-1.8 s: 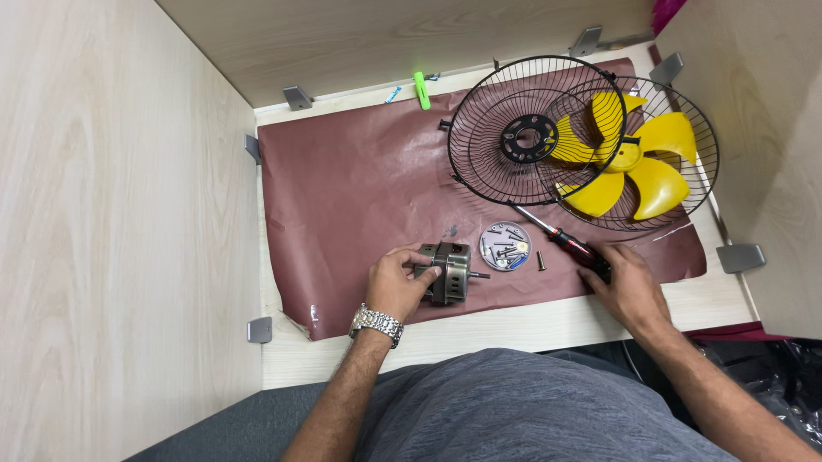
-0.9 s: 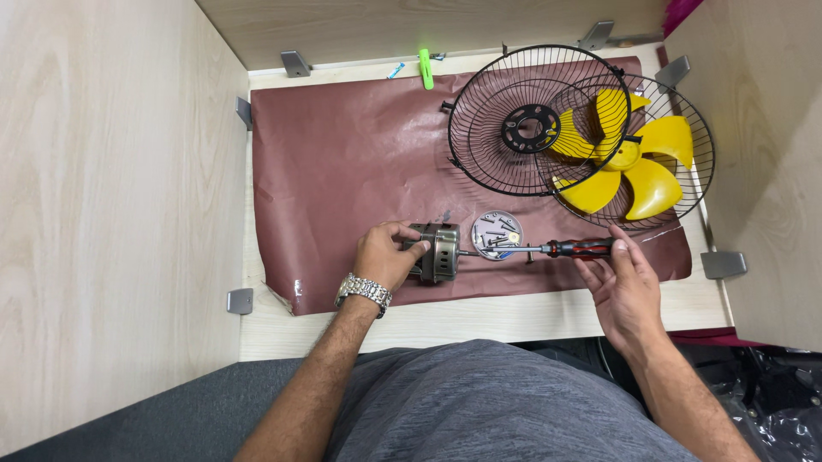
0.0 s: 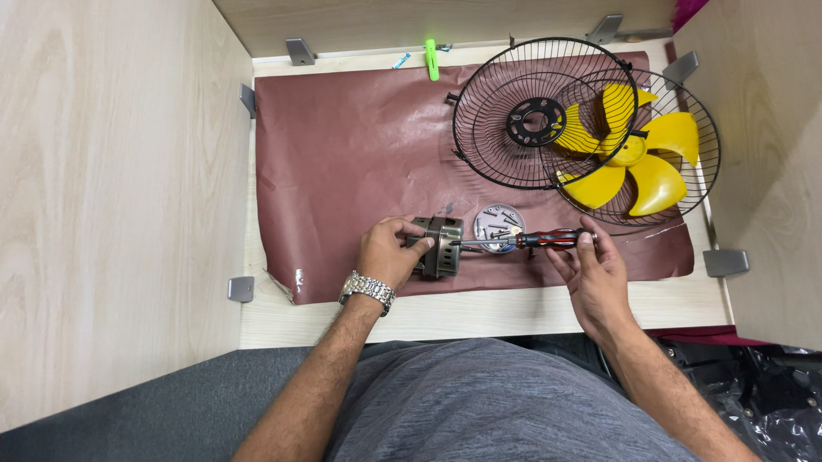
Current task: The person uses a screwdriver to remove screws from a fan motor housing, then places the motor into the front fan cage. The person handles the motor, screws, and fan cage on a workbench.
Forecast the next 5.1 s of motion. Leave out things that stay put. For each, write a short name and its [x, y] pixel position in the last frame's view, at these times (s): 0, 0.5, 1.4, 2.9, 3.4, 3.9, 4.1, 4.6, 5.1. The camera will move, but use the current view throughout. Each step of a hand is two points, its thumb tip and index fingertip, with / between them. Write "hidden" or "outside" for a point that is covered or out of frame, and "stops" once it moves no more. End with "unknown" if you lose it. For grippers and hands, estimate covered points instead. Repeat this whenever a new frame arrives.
right hand: [585, 235]/[580, 217] [584, 236]/[578, 221] [580, 244]/[574, 235] [582, 247]/[565, 239] [579, 242]/[565, 269] [582, 246]/[563, 245] [581, 236]/[568, 253] [584, 237]/[564, 251] [576, 233]/[567, 241]

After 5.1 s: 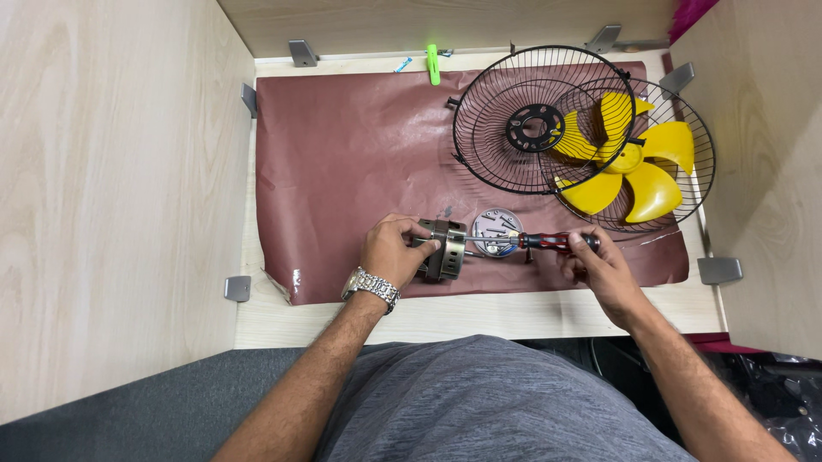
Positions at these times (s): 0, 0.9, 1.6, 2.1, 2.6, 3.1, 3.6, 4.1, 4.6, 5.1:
right hand: [578, 236]/[569, 244] [576, 240]/[569, 255] [568, 236]/[562, 258] [579, 247]/[569, 242] [568, 246]/[562, 259] [568, 247]/[560, 259] [566, 258]/[566, 249] [575, 250]/[567, 240] [570, 250]/[565, 251] [562, 244]/[558, 260]

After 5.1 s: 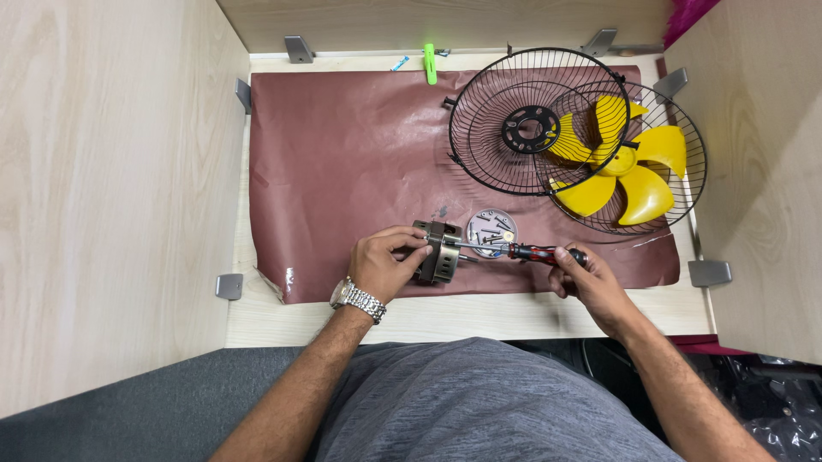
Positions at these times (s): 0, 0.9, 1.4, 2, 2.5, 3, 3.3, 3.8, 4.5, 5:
left hand: [426, 248]/[425, 242] [427, 247]/[424, 244] [426, 247]/[425, 242] [426, 247]/[424, 242] [426, 248]/[422, 243] [426, 246]/[422, 242] [425, 246]/[420, 243] [427, 253]/[418, 228] [428, 256]/[417, 228] [427, 256]/[417, 219]
right hand: [557, 249]/[553, 264] [559, 247]/[550, 264] [557, 242]/[557, 258] [571, 250]/[557, 252] [566, 243]/[558, 256] [566, 239]/[560, 253] [561, 239]/[558, 248] [559, 251]/[562, 238] [555, 235]/[553, 255] [556, 248]/[555, 261]

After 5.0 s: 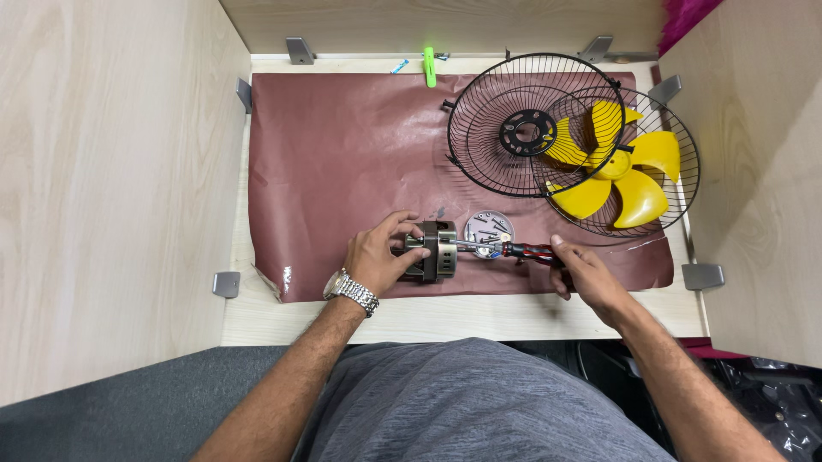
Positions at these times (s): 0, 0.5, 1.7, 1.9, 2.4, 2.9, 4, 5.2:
right hand: [554, 249]/[552, 262] [558, 232]/[562, 261] [551, 236]/[555, 256] [554, 236]/[556, 252] [552, 240]/[556, 250] [558, 244]/[557, 242] [556, 242]/[557, 243] [558, 229]/[554, 236]

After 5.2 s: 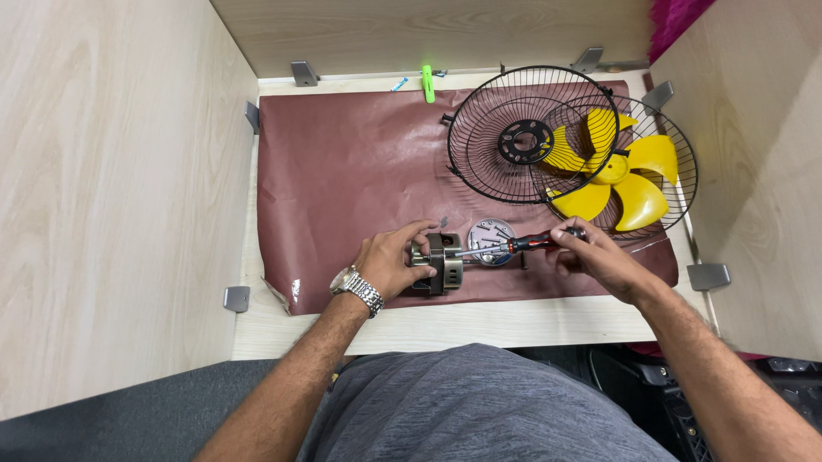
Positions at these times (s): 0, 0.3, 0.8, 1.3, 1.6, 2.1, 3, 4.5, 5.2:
left hand: [432, 277]/[434, 224] [433, 276]/[435, 224] [432, 277]/[435, 225] [433, 276]/[433, 225] [432, 277]/[431, 228] [431, 276]/[425, 254] [429, 267]/[426, 247] [428, 272]/[425, 251] [427, 270]/[423, 254]
right hand: [560, 234]/[557, 241] [559, 236]/[556, 245] [552, 234]/[564, 260] [556, 240]/[557, 238] [555, 243]/[556, 245] [556, 253]/[552, 245] [554, 237]/[564, 252] [550, 266]/[548, 266] [552, 260]/[554, 260]

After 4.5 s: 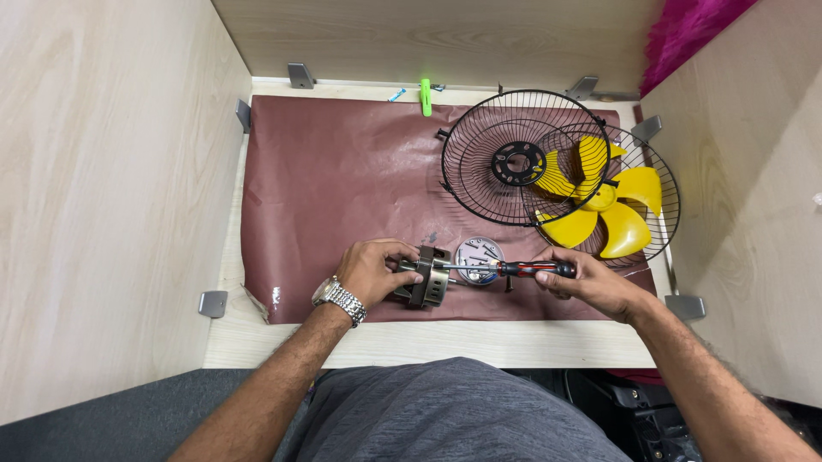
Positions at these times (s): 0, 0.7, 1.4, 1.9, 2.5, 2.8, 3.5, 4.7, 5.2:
red and black screwdriver: [503, 268] [506, 265] [507, 259] [504, 258] [504, 253] [513, 260] [514, 253] [506, 253] [507, 252]
metal fan motor: [423, 276] [424, 276] [423, 272] [422, 273] [421, 274] [428, 270] [434, 270] [430, 262] [432, 263]
left hand: [418, 279]/[416, 258] [416, 276]/[413, 260] [416, 274]/[413, 256] [412, 277]/[410, 259] [415, 272]/[409, 256] [428, 267]/[423, 245] [437, 263]/[427, 236] [454, 287]/[418, 235] [456, 286]/[420, 235]
right hand: [538, 279]/[535, 279] [541, 274]/[542, 274] [553, 255]/[541, 251] [547, 248]/[538, 264] [552, 248]/[545, 248] [564, 266]/[559, 263] [562, 255]/[550, 257] [550, 241]/[564, 278] [548, 256]/[549, 268]

